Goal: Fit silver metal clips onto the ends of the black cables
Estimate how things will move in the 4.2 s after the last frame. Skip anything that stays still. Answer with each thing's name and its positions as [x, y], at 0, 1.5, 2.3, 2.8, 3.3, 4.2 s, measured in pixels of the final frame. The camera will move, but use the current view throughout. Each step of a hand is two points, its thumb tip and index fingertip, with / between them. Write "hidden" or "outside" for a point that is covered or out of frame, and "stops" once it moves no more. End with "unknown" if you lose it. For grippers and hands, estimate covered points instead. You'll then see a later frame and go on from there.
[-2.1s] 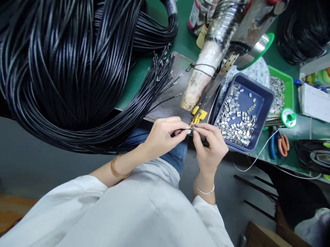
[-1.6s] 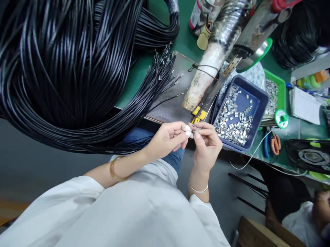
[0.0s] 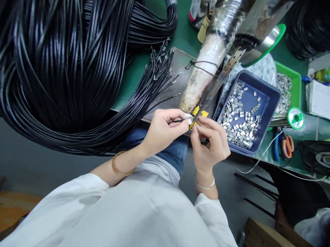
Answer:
black cable: [176, 121] [176, 124] [175, 125] [174, 133] [172, 127] [175, 124]
silver metal clip: [194, 121] [195, 124] [193, 125] [189, 132] [193, 127] [194, 125]
left hand: [192, 123]/[190, 125] [190, 127]/[191, 130] [189, 129]/[192, 130] [187, 137]/[187, 138] [190, 133]/[190, 130] [191, 124]/[191, 127]
right hand: [194, 129]/[194, 128] [194, 131]/[196, 131] [191, 132]/[193, 134] [190, 136]/[189, 134] [223, 138]/[229, 134] [193, 130]/[195, 132]

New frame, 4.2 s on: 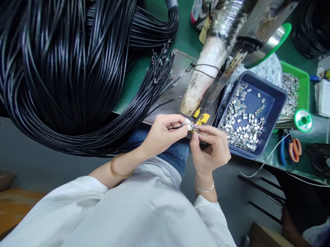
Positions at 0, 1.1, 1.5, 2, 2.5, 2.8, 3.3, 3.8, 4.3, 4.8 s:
black cable: [176, 127] [176, 126] [177, 126] [177, 127] [177, 126] [177, 128] [174, 144] hidden hidden hidden
silver metal clip: [195, 128] [196, 126] [194, 127] [195, 127] [195, 126] [196, 128] [189, 146] hidden hidden hidden
black cable: [168, 102] [168, 102] [168, 102] [168, 102] [168, 102] [168, 102] [168, 102] [168, 102] [182, 163] [173, 132]
silver metal clip: hidden hidden hidden hidden hidden hidden hidden hidden [248, 127] [221, 140]
left hand: [192, 127]/[192, 130] [193, 127]/[188, 130] [192, 128]/[185, 131] [193, 130]/[188, 132] [193, 127]/[190, 128] [194, 129]/[188, 131] [184, 147]/[182, 150] [167, 110]/[171, 102] [188, 170]/[190, 173] [188, 138]/[184, 137]
right hand: [194, 133]/[196, 136] [195, 132]/[196, 133] [195, 132]/[196, 134] [196, 133]/[198, 136] [195, 132]/[196, 135] [195, 135]/[197, 138] [223, 141]/[230, 143] [207, 153]/[211, 151] [242, 122]/[241, 126] [222, 137]/[228, 145]

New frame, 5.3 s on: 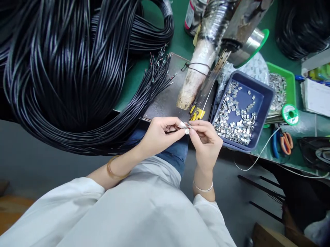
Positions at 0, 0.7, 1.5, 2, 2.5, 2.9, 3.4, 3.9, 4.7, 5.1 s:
black cable: [173, 130] [175, 132] [175, 132] [172, 129] [172, 123] [173, 121] [173, 118] [174, 118] [175, 121] [175, 123]
silver metal clip: [189, 126] [191, 129] [188, 128] [187, 131] [189, 124] [190, 121] [190, 117] [191, 118] [192, 119] [192, 122]
left hand: [191, 133]/[186, 133] [188, 133]/[189, 134] [185, 132]/[185, 136] [187, 130]/[184, 135] [190, 125]/[185, 129] [187, 122]/[187, 125] [189, 119]/[190, 122] [188, 120]/[191, 124] [188, 122]/[190, 126] [186, 127]/[187, 127]
right hand: [190, 129]/[189, 129] [192, 132]/[191, 131] [192, 134]/[189, 131] [204, 131]/[202, 128] [194, 131]/[195, 131] [191, 129]/[191, 131] [191, 127]/[192, 126] [191, 127]/[191, 124] [191, 125]/[191, 122] [195, 130]/[197, 129]

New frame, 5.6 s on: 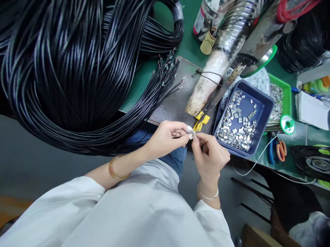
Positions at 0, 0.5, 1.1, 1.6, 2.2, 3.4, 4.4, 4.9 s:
black cable: [178, 134] [179, 128] [181, 125] [181, 139] hidden hidden hidden hidden
silver metal clip: [194, 134] [199, 126] [198, 126] [198, 142] hidden hidden hidden hidden
black cable: hidden hidden hidden hidden [167, 94] [179, 132] [180, 135] [180, 139]
silver metal clip: hidden hidden hidden hidden [239, 135] [198, 129] [195, 132] [196, 135]
left hand: [191, 139]/[192, 138] [194, 130]/[196, 130] [196, 125]/[196, 129] [192, 144]/[191, 149] [162, 98]/[165, 98] [195, 135]/[193, 136] [192, 134]/[193, 137] [192, 138]/[194, 138]
right hand: [194, 137]/[194, 137] [221, 139]/[230, 133] [199, 131]/[202, 134] [228, 145]/[229, 147] [233, 130]/[234, 134] [199, 134]/[199, 134] [198, 136]/[195, 132] [197, 136]/[196, 136]

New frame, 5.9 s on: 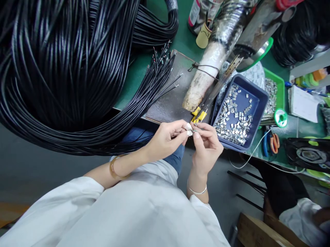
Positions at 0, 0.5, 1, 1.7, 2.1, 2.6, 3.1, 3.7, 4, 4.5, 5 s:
black cable: [178, 132] [176, 125] [179, 123] stops
silver metal clip: [194, 130] [195, 126] [195, 122] stops
left hand: [192, 133]/[190, 137] [194, 129]/[190, 130] [196, 126]/[194, 127] [195, 124]/[194, 125] [195, 125]/[194, 125] [195, 123]/[194, 123] [196, 125]/[195, 124] [195, 127]/[194, 126] [197, 126]/[193, 125] [195, 126]/[193, 125] [194, 125]/[192, 125]
right hand: [195, 132]/[194, 132] [200, 134]/[201, 131] [194, 131]/[196, 131] [195, 127]/[198, 128] stops

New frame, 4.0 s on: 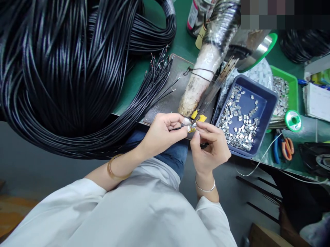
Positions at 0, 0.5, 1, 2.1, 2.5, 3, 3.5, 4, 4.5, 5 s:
black cable: [176, 128] [175, 128] [174, 126] [175, 128] [174, 130] [175, 136] [173, 128] [172, 129] hidden hidden
silver metal clip: [194, 126] [193, 126] [191, 126] [194, 126] [193, 128] [192, 133] [193, 127] [192, 128] hidden hidden
black cable: hidden hidden hidden [166, 115] [166, 115] [166, 115] [166, 115] [166, 115] [160, 119] [190, 198]
left hand: [194, 132]/[190, 130] [192, 131]/[190, 131] [191, 131]/[189, 130] [188, 129]/[194, 129] [188, 133]/[191, 133] [186, 137]/[190, 137] [188, 129]/[190, 132] [188, 129]/[190, 130] [163, 122]/[165, 112] [187, 194]/[192, 195]
right hand: [194, 133]/[196, 134] [194, 133]/[195, 133] [193, 132]/[194, 133] [193, 132]/[194, 131] [196, 136]/[198, 137] [190, 136]/[190, 138] [195, 135]/[196, 135] [192, 134]/[195, 136] [193, 137]/[194, 140] [240, 152]/[252, 147]

